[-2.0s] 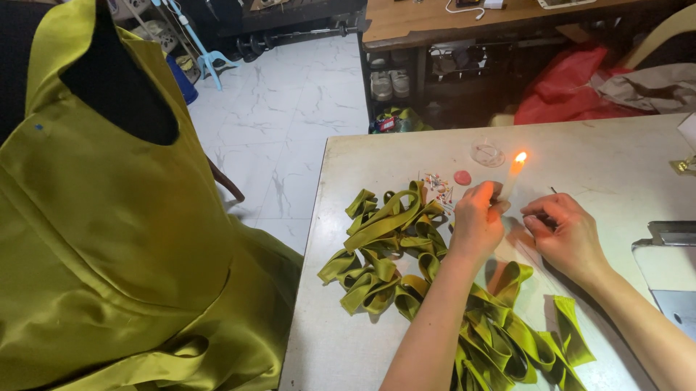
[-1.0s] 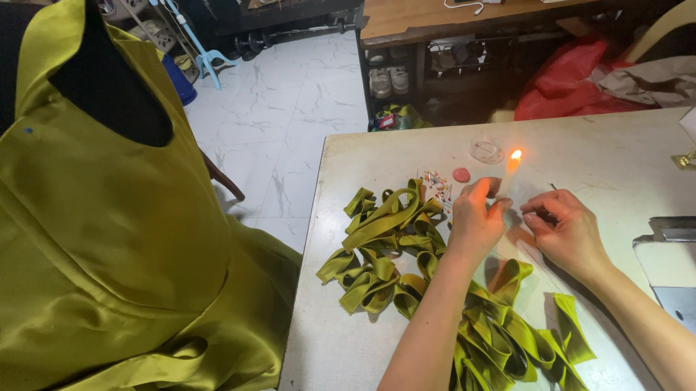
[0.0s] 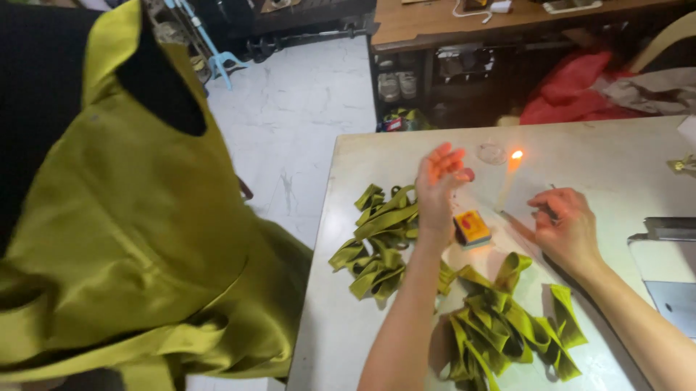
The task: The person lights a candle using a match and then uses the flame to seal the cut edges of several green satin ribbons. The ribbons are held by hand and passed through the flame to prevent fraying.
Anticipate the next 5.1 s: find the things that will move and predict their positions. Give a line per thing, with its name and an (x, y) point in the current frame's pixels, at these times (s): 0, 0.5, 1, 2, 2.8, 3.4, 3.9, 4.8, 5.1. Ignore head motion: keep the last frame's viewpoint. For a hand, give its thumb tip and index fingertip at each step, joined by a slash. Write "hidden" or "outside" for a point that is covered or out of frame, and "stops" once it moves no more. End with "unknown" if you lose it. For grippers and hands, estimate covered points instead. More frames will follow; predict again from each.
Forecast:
green satin ribbon loop: (567, 317) (567, 317) (567, 317) (589, 176) (550, 158) (561, 165) (564, 173) (561, 171) (550, 210)
left hand: (463, 174)/(450, 149) (451, 275)/(465, 256) (447, 288)/(457, 285) (455, 271)/(456, 277) (455, 272)/(457, 275) (455, 269)/(454, 277) (442, 277)/(446, 277) (441, 276)/(442, 273) (443, 261)/(444, 262)
right hand: (544, 216)/(531, 203) (537, 253)/(520, 242) (582, 293)/(565, 269) (599, 187)/(604, 169) (558, 169)/(561, 140) (580, 159)/(582, 158) (584, 159)/(583, 168) (577, 161)/(580, 174) (570, 198)/(570, 211)

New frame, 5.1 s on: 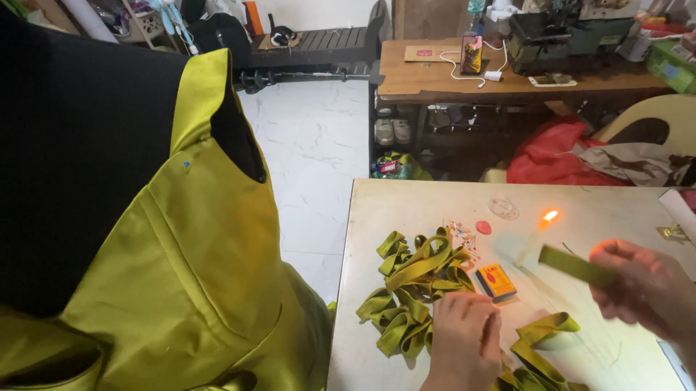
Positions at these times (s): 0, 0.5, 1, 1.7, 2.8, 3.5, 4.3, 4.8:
green satin ribbon loop: (576, 267) (542, 319) (537, 320) (613, 208) (526, 313) (603, 282) (611, 295) (611, 295)
green satin ribbon loop: (547, 326) (547, 326) (547, 326) (547, 326) (547, 326) (547, 326) (586, 252) (585, 220)
left hand: (496, 316)/(495, 317) (508, 315)/(504, 292) (504, 309)/(500, 296) (480, 296)/(469, 267) (497, 303)/(493, 291) (486, 302)/(488, 295) (491, 310)/(494, 307) (490, 309)/(492, 306)
right hand: (595, 257)/(594, 269) (559, 306)/(563, 313) (554, 315)/(564, 317) (626, 230)/(625, 223) (558, 336)/(545, 325) (620, 291)/(620, 284) (601, 261)/(598, 257) (595, 225)/(596, 221)

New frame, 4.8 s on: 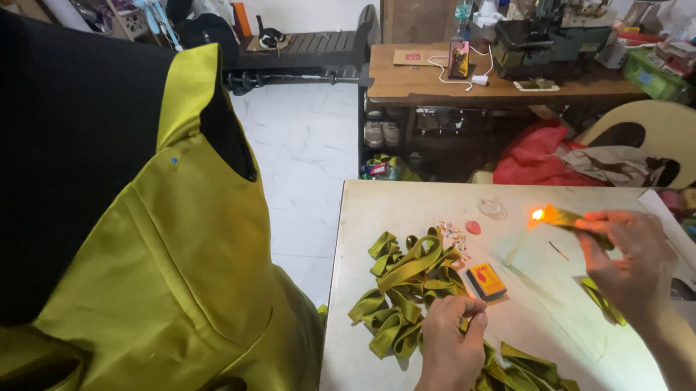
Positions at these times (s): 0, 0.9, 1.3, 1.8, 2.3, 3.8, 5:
green satin ribbon loop: (574, 223) (547, 268) (524, 314) (526, 290) (576, 226) (528, 313) (565, 233)
left hand: (482, 313)/(484, 310) (483, 310)/(482, 303) (509, 323)/(494, 290) (506, 325)/(484, 288) (489, 310)/(477, 291) (514, 329)/(505, 291) (486, 307)/(478, 289)
right hand: (583, 228)/(584, 224) (570, 282)/(561, 270) (539, 313)/(539, 303) (545, 317)/(544, 297) (582, 226)/(584, 232) (547, 322)/(542, 318) (574, 227)/(577, 229)

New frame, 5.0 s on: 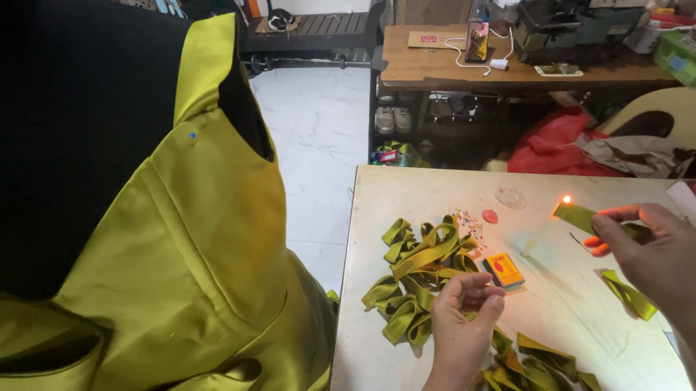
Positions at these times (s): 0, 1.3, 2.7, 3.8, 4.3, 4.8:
green satin ribbon loop: (589, 222) (542, 312) (553, 279) (532, 303) (596, 300) (596, 300)
green satin ribbon loop: (547, 354) (547, 354) (547, 354) (547, 354) (547, 354) (561, 325)
left hand: (500, 296)/(493, 278) (507, 302)/(507, 299) (512, 304)/(504, 277) (505, 301)/(505, 296) (484, 298)/(485, 290) (523, 314)/(521, 301)
right hand: (597, 217)/(600, 219) (567, 313)/(554, 312) (579, 310)/(568, 297) (551, 325)/(544, 328) (599, 347)/(588, 333) (581, 343)/(577, 335)

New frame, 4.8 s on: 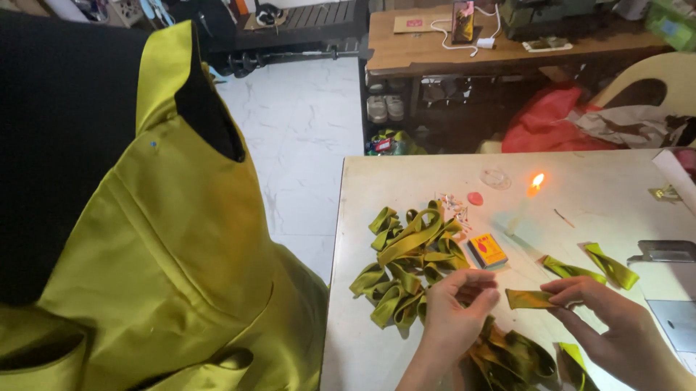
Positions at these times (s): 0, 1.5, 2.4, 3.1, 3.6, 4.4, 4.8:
green satin ribbon loop: (535, 299) (564, 190) (564, 193) (510, 282) (508, 304) (561, 194) (556, 199)
left hand: (498, 291)/(497, 278) (480, 282)/(481, 274) (480, 282)/(482, 274) (497, 287)/(489, 269) (502, 295)/(492, 287) (481, 282)/(471, 258) (481, 283)/(474, 262)
right hand: (557, 315)/(552, 307) (579, 202)/(585, 206) (572, 199)/(575, 200) (532, 300)/(535, 295) (532, 299)/(518, 298) (566, 211)/(577, 195) (561, 218)/(571, 199)

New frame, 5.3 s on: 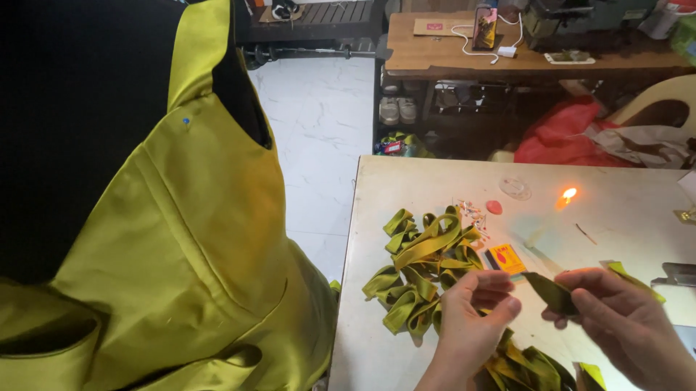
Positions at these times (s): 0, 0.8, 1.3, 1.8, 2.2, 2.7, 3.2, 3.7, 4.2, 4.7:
green satin ribbon loop: (550, 293) (541, 298) (536, 313) (547, 309) (597, 209) (601, 249) (606, 281) stops
green satin ribbon loop: hidden hidden hidden hidden (495, 327) (495, 327) (495, 327) (556, 265) (601, 206) (603, 199)
left hand: (517, 301)/(511, 281) (510, 286)/(511, 278) (513, 290)/(510, 281) (509, 286)/(505, 278) (486, 271)/(487, 270) stops
right hand: (580, 296)/(559, 282) (561, 297)/(541, 296) (550, 306)/(529, 303) (569, 306)/(542, 306) (614, 224)/(619, 211) (607, 261)/(613, 243) (515, 343)/(511, 328) (577, 287)/(578, 281) (623, 217)/(621, 206) (624, 210)/(625, 202)

